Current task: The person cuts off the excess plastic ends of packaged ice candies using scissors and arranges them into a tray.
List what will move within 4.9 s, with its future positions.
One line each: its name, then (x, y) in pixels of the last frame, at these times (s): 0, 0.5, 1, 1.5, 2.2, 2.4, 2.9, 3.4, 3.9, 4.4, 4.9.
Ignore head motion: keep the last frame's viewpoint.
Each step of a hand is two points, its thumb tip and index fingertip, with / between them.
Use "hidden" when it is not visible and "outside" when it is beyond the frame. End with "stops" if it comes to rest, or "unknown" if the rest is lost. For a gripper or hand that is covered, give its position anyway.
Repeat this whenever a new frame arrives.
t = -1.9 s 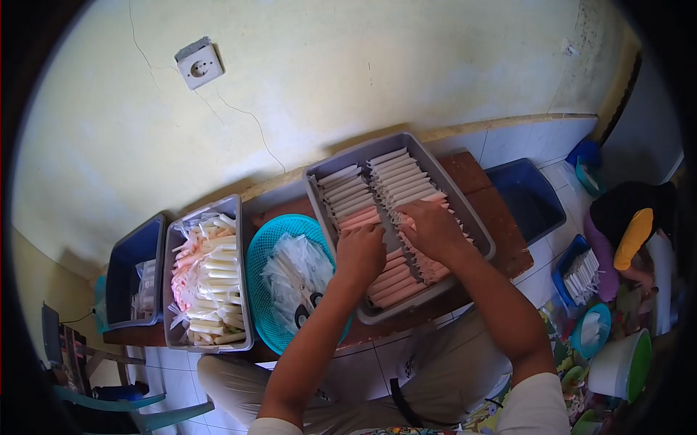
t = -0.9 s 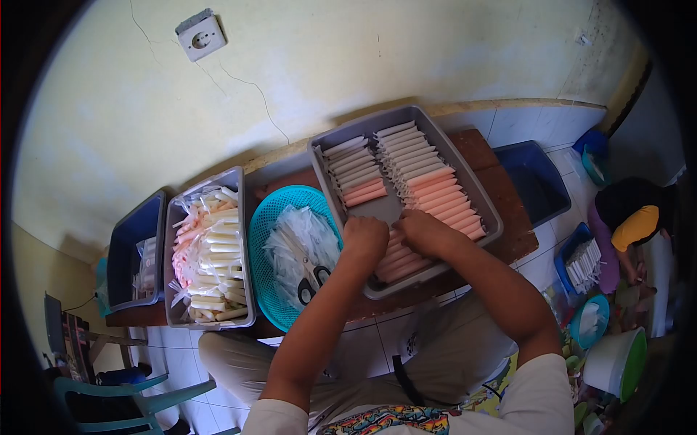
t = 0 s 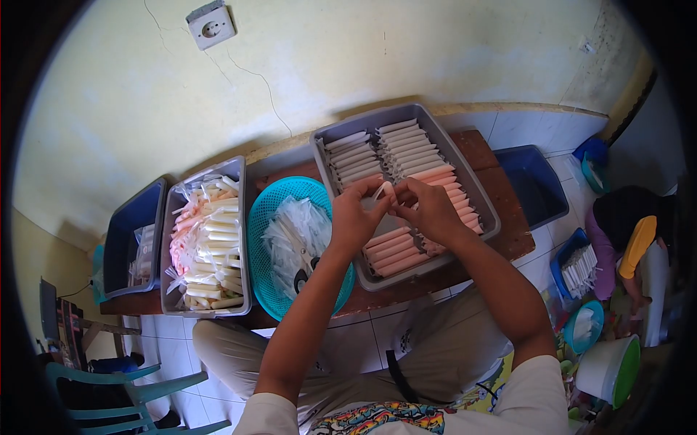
black-handled scissors: (303, 262) (303, 262) (303, 262) (303, 262) (303, 262) (303, 262) (301, 262) (305, 257) (287, 260) (292, 253) (291, 255)
pink ice candy: (386, 196) (365, 192) (338, 199) (291, 228) (269, 239) (257, 233) (258, 236) (257, 235) (230, 225) (254, 230) (255, 233)
left hand: (388, 197)/(381, 181) (367, 188)/(363, 171) (342, 208)/(341, 183) (291, 242)/(290, 217) (268, 256)/(266, 234) (258, 247)/(255, 228) (258, 248)/(257, 228) (257, 248)/(255, 228) (231, 240)/(226, 222) (251, 243)/(250, 223) (250, 246)/(251, 227)
right hand: (388, 208)/(394, 199) (376, 190)/(382, 171) (351, 183)/(349, 178) (309, 204)/(306, 206) (290, 220)/(289, 217) (286, 249)/(291, 232) (307, 286)/(304, 252) (311, 280)/(308, 239) (289, 303)/(287, 244) (287, 288)/(290, 231) (284, 288)/(291, 234)

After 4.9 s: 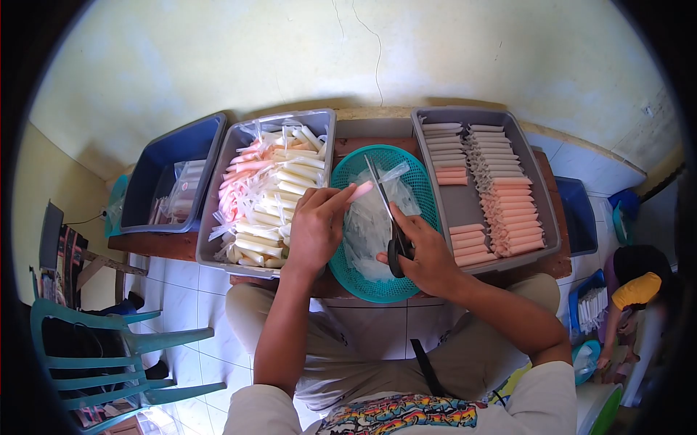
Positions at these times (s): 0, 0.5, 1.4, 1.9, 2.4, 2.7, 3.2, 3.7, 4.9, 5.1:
black-handled scissors: (393, 225) (390, 229) (381, 229) (379, 229) (396, 237) stops
pink ice candy: (358, 192) (357, 193) (343, 179) (352, 189) (394, 195) (442, 197) (506, 195) (508, 186) stops
left hand: (342, 205)/(353, 185) (340, 206)/(353, 186) (338, 198)/(330, 161) (356, 207)/(339, 161) (401, 211)/(382, 168) (444, 207)/(434, 175) (499, 195)/(500, 183) (495, 194)/(499, 182) (477, 208)/(484, 195) (456, 216)/(457, 214)
right hand: (377, 259)/(393, 204) (374, 259)/(390, 209) (381, 255)/(384, 211) (382, 255)/(386, 216) (406, 225)/(407, 203) (457, 218)/(457, 204) (525, 203)/(524, 196) (528, 187)/(524, 185) (506, 201)/(505, 191) (485, 215)/(481, 210)

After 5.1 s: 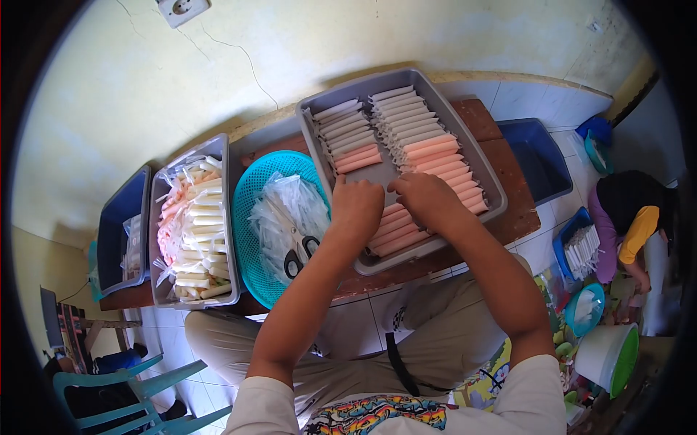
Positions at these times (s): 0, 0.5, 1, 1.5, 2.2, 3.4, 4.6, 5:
black-handled scissors: (295, 238) (295, 238) (295, 238) (295, 238) (295, 238) (295, 238) (291, 236) (273, 235)
pink ice candy: (392, 209) (389, 210) (389, 209) (391, 202) (360, 178) (250, 225) (227, 216) (202, 211)
left hand: (368, 202)/(371, 199) (371, 210)/(370, 212) (369, 209)/(369, 213) (379, 204)/(382, 195) (360, 167)/(360, 149) (256, 238)/(256, 216) (234, 224)/(231, 210) (209, 217)/(206, 206)
right hand: (398, 193)/(393, 188) (405, 209)/(401, 211) (403, 206)/(402, 210) (402, 201)/(402, 201) (386, 183)/(387, 167) (267, 195)/(270, 174) (297, 266)/(294, 215) (272, 282)/(269, 214)

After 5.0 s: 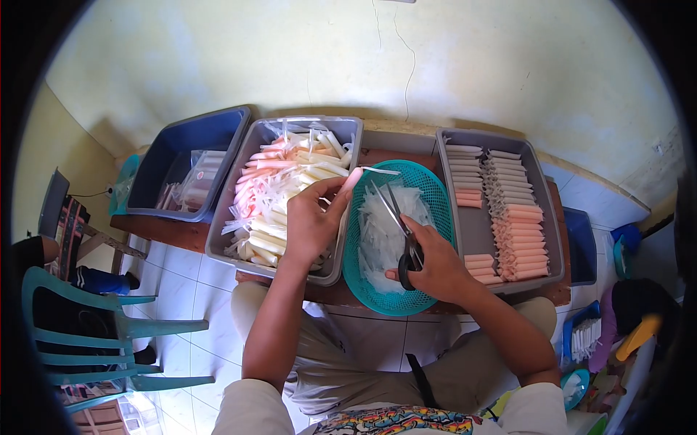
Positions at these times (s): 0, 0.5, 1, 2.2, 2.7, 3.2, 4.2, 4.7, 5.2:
black-handled scissors: (406, 236) (408, 232) (408, 230) (406, 236) (394, 242) stops
pink ice candy: (350, 183) (375, 188) (380, 196) (387, 193) (397, 202) (401, 210) (548, 232) stops
left hand: (349, 193)/(344, 179) (364, 202)/(364, 185) (369, 210)/(371, 191) (371, 206)/(374, 187) (382, 215)/(387, 193) (388, 220)/(392, 202) (501, 228)/(504, 211) (508, 224)/(511, 217) (508, 229)/(509, 219)
right hand: (388, 279)/(406, 215) (388, 278)/(404, 207) (392, 268)/(405, 204) (384, 266)/(409, 217) (382, 269)/(401, 228) (390, 274)/(403, 234) (518, 233)/(521, 220) (538, 224)/(534, 219) (539, 224)/(537, 219)

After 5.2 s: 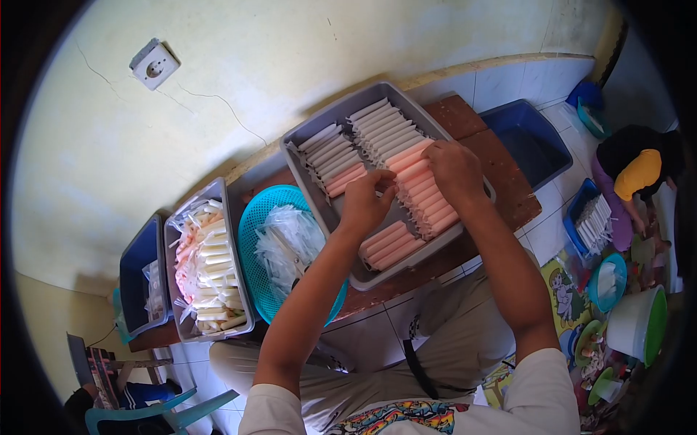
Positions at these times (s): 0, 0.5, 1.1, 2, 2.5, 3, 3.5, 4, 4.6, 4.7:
pink ice candy: (382, 233) (382, 233) (382, 233) (382, 233) (382, 233) (382, 233) (388, 229) (389, 232) (361, 203) (357, 198)
left hand: (395, 188)/(392, 176) (397, 192)/(392, 175) (403, 200)/(398, 177) (405, 198)/(389, 163) (386, 183)/(377, 163) (364, 224)/(370, 217) (368, 241)/(368, 240) (368, 239)/(368, 239) (370, 210)/(362, 192) (365, 206)/(355, 192)
right hand: (432, 159)/(428, 154) (431, 161)/(426, 157) (427, 168)/(427, 159) (422, 177)/(416, 157) (416, 177)/(408, 158) (387, 213)/(382, 205) (396, 240)/(388, 224) (398, 234)/(391, 224) (376, 217)/(382, 210) (368, 218)/(373, 208)

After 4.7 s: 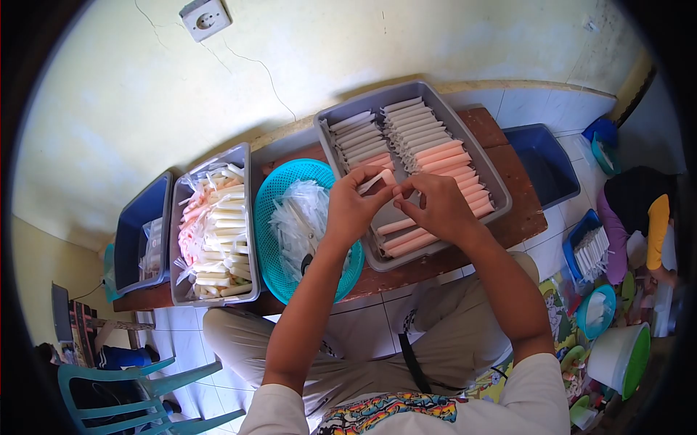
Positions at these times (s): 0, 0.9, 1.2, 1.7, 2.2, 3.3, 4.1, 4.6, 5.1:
black-handled scissors: (307, 245) (307, 245) (307, 245) (307, 245) (311, 246) (287, 249) (291, 240) (293, 241) (300, 242)
pink ice candy: (389, 182) (294, 207) (261, 223) (254, 222) (256, 218) (225, 213) (251, 218) stops
left hand: (396, 190)/(387, 176) (304, 217)/(300, 194) (274, 235)/(269, 211) (259, 236)/(250, 219) (265, 229)/(255, 213) (233, 221)/(222, 211) (258, 230)/(248, 215) stops
right hand: (397, 202)/(402, 194) (302, 193)/(304, 183) (276, 195)/(279, 192) (288, 209)/(291, 203) (311, 273)/(313, 229) (287, 292)/(286, 235) (281, 274)/(289, 217) (281, 273)/(293, 219) (289, 272)/(301, 222)

